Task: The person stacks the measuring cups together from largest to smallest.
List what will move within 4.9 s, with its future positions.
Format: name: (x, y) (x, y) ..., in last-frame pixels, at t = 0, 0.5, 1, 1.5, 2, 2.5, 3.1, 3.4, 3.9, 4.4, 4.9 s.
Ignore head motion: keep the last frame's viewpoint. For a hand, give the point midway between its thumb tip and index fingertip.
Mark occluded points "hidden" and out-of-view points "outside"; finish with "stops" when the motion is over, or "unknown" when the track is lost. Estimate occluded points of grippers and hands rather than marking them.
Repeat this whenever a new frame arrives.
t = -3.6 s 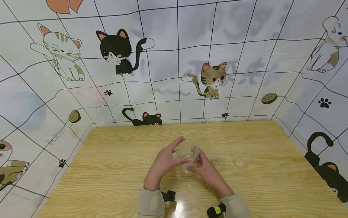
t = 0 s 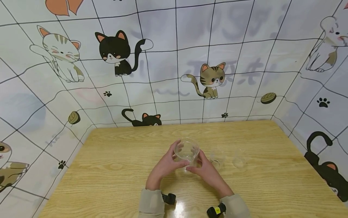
right hand: (193, 157) (193, 157) (193, 157) (192, 157) (192, 156) (191, 156) (195, 154) (201, 148) (211, 143) (216, 143) (216, 144)

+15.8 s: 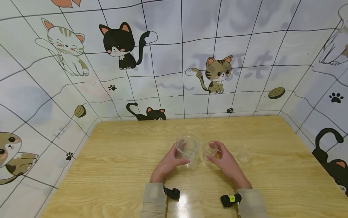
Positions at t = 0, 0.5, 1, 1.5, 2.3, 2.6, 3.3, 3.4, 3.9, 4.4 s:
small clear plastic measuring cup: (210, 152) (210, 151) (211, 147) (211, 143) (210, 135) (212, 135) (209, 135) (208, 135) (201, 137) (196, 139)

